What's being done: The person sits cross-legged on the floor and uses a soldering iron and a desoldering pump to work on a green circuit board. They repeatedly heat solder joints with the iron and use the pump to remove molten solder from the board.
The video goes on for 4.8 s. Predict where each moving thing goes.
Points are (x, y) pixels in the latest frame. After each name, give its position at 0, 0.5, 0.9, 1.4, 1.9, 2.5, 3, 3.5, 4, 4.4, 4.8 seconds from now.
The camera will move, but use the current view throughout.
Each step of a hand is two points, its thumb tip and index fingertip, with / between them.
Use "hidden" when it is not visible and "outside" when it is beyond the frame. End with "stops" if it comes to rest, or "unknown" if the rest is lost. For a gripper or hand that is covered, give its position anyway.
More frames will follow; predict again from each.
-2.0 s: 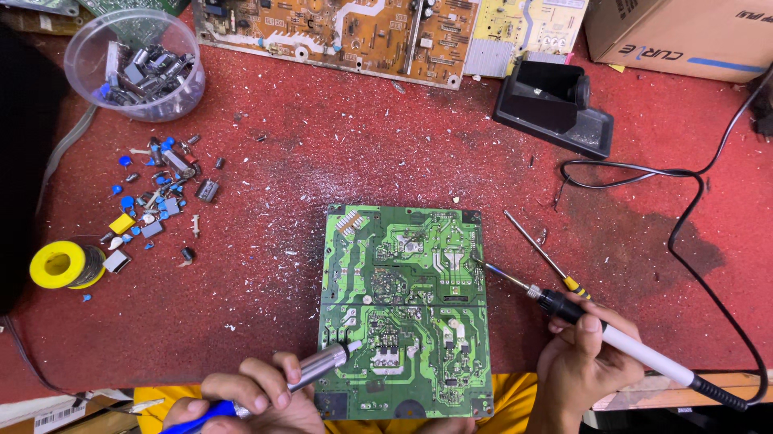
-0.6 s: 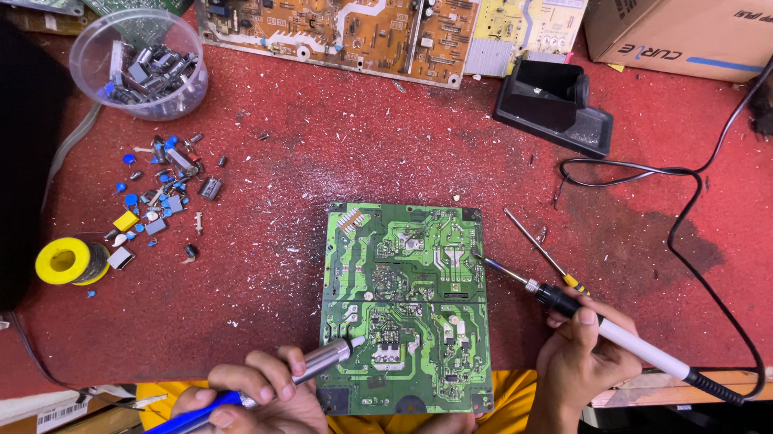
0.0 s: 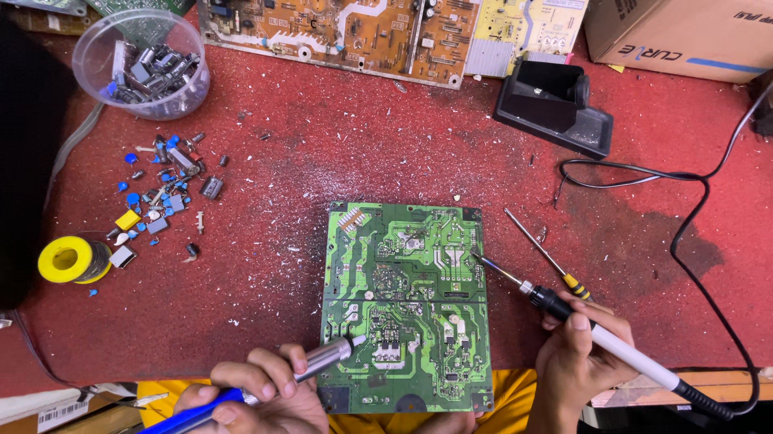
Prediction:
white and black soldering iron: (576, 318) (561, 338) (537, 357) (553, 354) (555, 353) (565, 340) stops
blue and silver desoldering pump: (251, 392) (240, 393) (239, 403) stops
right hand: (581, 317)/(582, 310) (566, 336)/(567, 324) (531, 357)/(539, 347) (551, 353)/(555, 341) (551, 348)/(556, 336) (555, 336)/(565, 329) (551, 338)/(564, 331) (560, 336)/(566, 331) (561, 339)/(569, 332) (559, 337)/(565, 333) (556, 339)/(562, 332)

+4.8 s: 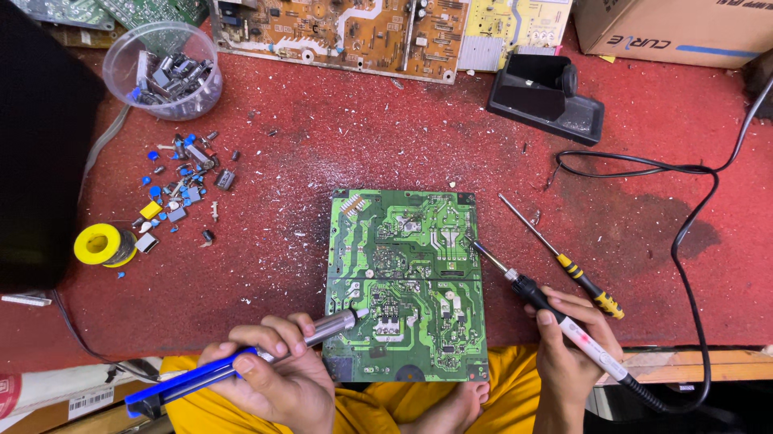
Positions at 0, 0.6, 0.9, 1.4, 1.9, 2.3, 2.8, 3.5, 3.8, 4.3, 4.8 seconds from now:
white and black soldering iron: (554, 315) (554, 316) (552, 316) (556, 316) (560, 312) (570, 306) (568, 309) (564, 309) (571, 306) (575, 316) (575, 311)
right hand: (546, 309)/(552, 304) (546, 313)/(561, 315) (542, 313)/(559, 316) (549, 307)/(562, 313) (554, 302)/(565, 310) (567, 300)/(575, 301) (562, 300)/(572, 305) (560, 299)/(570, 300) (564, 308)/(577, 292) (576, 313)/(579, 306) (577, 302)/(576, 302)

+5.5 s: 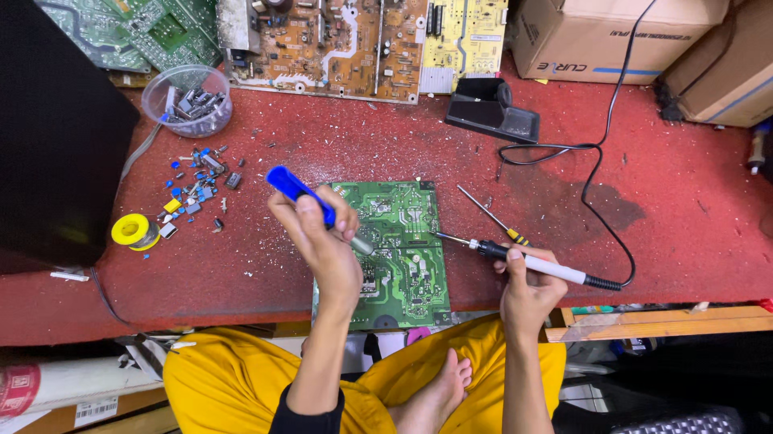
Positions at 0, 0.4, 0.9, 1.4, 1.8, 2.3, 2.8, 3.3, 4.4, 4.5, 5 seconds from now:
blue and silver desoldering pump: (326, 217) (373, 198) (388, 198) stops
left hand: (301, 196)/(309, 191) (377, 193)/(360, 166) (402, 196)/(396, 178) (404, 198)/(393, 181) (398, 195)/(387, 179) stops
right hand: (513, 248)/(514, 248) (514, 250)/(516, 250) (514, 252)/(516, 254) (518, 235)/(517, 242) stops

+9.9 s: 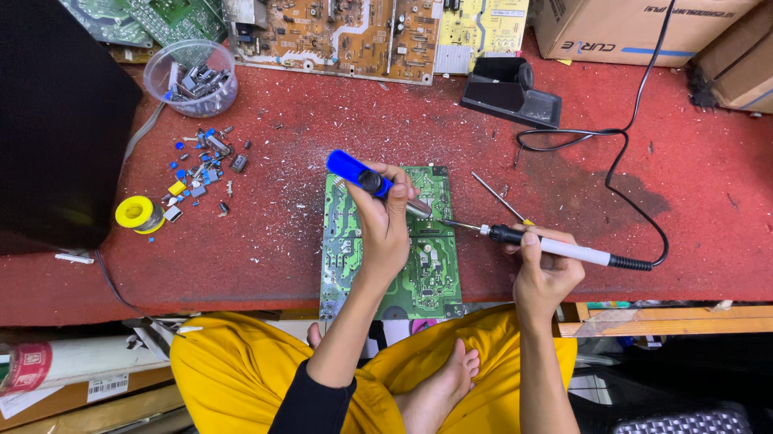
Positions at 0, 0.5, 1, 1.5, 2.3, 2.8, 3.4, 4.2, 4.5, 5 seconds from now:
white and black soldering iron: (531, 242) (532, 244) (531, 244) (529, 248) stops
blue and silver desoldering pump: (382, 187) (383, 187) (383, 187) (383, 188) (385, 186) (385, 186) (386, 187) (421, 185) (391, 190) (391, 188)
left hand: (398, 181)/(387, 168) (399, 182)/(388, 168) (399, 182)/(388, 167) (399, 182)/(388, 167) (401, 181)/(389, 165) (403, 181)/(391, 165) (403, 181)/(391, 165) (438, 192)/(436, 178) (407, 187)/(397, 171) (408, 186)/(398, 170)
right hand: (528, 230)/(528, 232) (529, 232)/(530, 233) (528, 232)/(530, 235) (525, 237)/(527, 240) (521, 246)/(525, 248) (521, 246)/(525, 249) (521, 244)/(525, 247) (530, 245)/(533, 248) (530, 242)/(531, 246) (525, 242)/(527, 245)

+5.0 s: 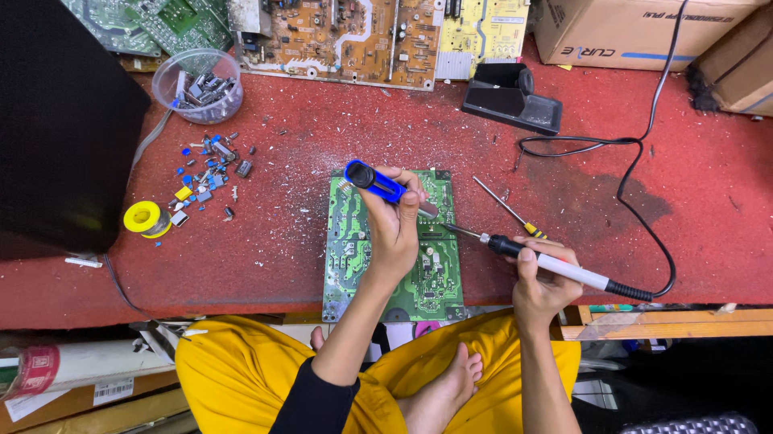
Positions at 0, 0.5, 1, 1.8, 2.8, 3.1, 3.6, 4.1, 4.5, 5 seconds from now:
left hand: (410, 190)/(400, 174) (410, 190)/(400, 174) (408, 190)/(400, 174) (411, 186)/(404, 175) (385, 182)/(378, 171) (422, 194)/(407, 169) (417, 200)/(408, 179) (418, 204)/(409, 183) (420, 204)/(413, 185) (417, 193)/(417, 174)

